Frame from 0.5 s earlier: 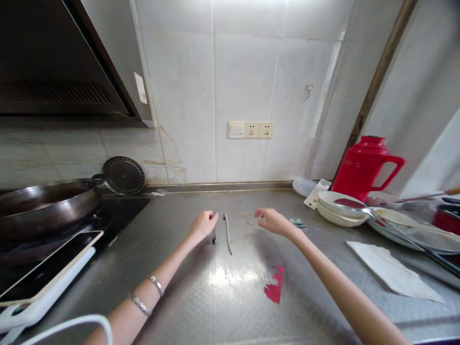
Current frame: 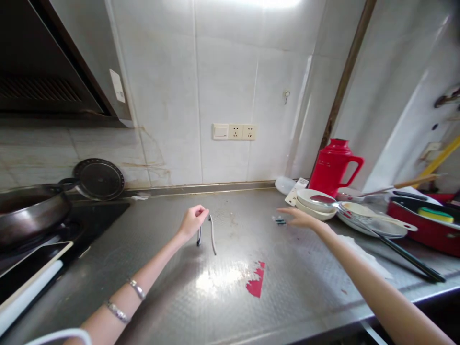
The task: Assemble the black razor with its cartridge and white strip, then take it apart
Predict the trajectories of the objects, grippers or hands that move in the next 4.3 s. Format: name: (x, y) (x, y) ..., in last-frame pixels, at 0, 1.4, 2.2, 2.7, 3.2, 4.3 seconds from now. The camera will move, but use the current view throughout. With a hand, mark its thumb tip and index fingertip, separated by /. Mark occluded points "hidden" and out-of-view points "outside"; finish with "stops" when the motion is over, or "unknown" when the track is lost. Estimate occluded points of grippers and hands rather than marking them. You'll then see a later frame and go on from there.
clear case with teal cartridges: (280, 220) (235, 229) (220, 224) stops
left hand: (208, 211)/(205, 217) (235, 239)/(232, 222) (222, 230)/(219, 220) (222, 232)/(220, 222) (214, 222)/(211, 211) (182, 227)/(178, 219)

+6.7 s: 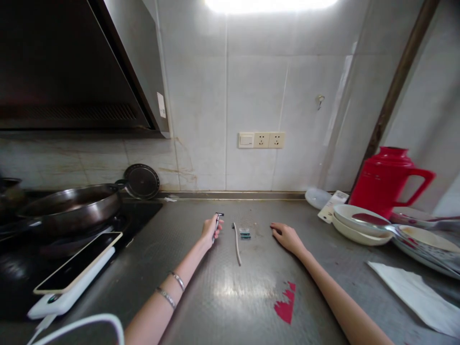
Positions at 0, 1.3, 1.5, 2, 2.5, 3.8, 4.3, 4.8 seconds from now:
white toothbrush: (236, 244) (236, 244) (236, 244) (236, 244) (237, 242) (243, 217) stops
small black razor cartridge: (219, 214) (244, 204) stops
left hand: (218, 214)/(223, 222) (218, 214)/(219, 224) (217, 214)/(220, 222) (216, 216)/(219, 215) (225, 217)/(225, 217) (232, 229)/(229, 226) stops
right hand: (275, 231)/(270, 227) (275, 230)/(270, 227) (275, 231)/(270, 227) (253, 227)/(254, 230) (237, 240)/(239, 244) (251, 219)/(246, 216) stops

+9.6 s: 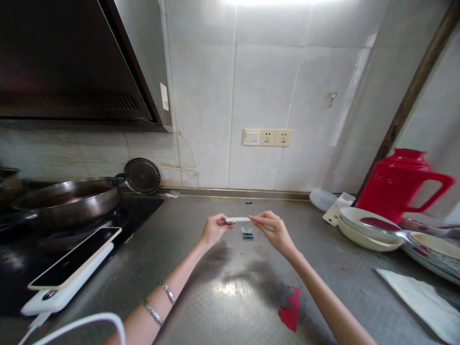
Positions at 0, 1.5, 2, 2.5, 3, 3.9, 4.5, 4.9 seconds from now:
black razor handle: (229, 224) (229, 223) (229, 225) (229, 224) (229, 222) (228, 224) (228, 225) (222, 217)
white toothbrush: (248, 219) (255, 216) (251, 218) (251, 218) (256, 215) (262, 208) (266, 204) (254, 219)
left hand: (235, 227)/(231, 224) (236, 227)/(232, 224) (236, 227)/(232, 224) (236, 227)/(232, 224) (235, 225)/(231, 222) (234, 221)/(229, 220) (234, 220)/(230, 217) (228, 217)/(225, 217)
right hand: (257, 221)/(251, 216) (260, 220)/(254, 215) (257, 222)/(251, 216) (257, 222)/(251, 217) (260, 220)/(255, 215) (268, 213)/(263, 209) (264, 214)/(261, 209) (252, 220)/(249, 219)

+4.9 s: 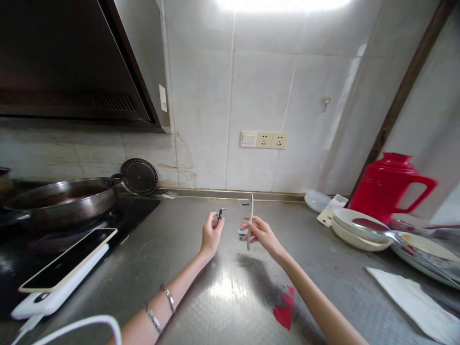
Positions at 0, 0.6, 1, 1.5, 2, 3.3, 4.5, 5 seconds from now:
black razor handle: (219, 218) (223, 217) (221, 217) (226, 218) (226, 218) (228, 219) (227, 227) (230, 228)
white toothbrush: (251, 220) (242, 221) (238, 232) (242, 224) (235, 230) (240, 229) (259, 207) (251, 222)
left hand: (225, 218)/(222, 218) (225, 218)/(227, 222) (224, 218)/(225, 224) (230, 222)/(229, 226) (230, 223)/(229, 226) (229, 225)/(231, 227) (230, 222)/(233, 225) (233, 227)/(236, 231)
right hand: (248, 221)/(246, 220) (242, 228)/(239, 220) (239, 241)/(237, 229) (238, 235)/(238, 222) (234, 238)/(235, 228) (238, 240)/(238, 229) (260, 213)/(254, 213) (255, 224)/(251, 228)

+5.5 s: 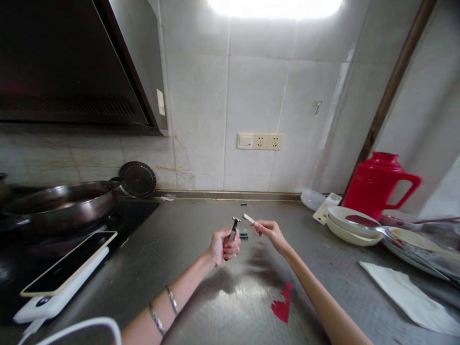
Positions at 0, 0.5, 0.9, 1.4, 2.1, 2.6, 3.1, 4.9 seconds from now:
black razor handle: (233, 232) (233, 232) (230, 232) (227, 233) (226, 239) (227, 233) (226, 233) hidden
white toothbrush: (253, 222) (248, 227) (252, 224) (254, 222) (241, 233) (251, 228) (257, 219) (233, 249)
left hand: (235, 229)/(235, 240) (235, 233)/(229, 243) (231, 228)/(230, 238) (230, 222)/(227, 243) (229, 227)/(226, 242) (229, 226)/(226, 244) (227, 222)/(226, 239) unknown
right hand: (254, 225)/(251, 232) (248, 229)/(250, 240) (253, 226)/(250, 232) (259, 216)/(257, 229) (249, 223)/(249, 218) (253, 222)/(253, 222) (259, 215)/(256, 224) (234, 242)/(232, 254)

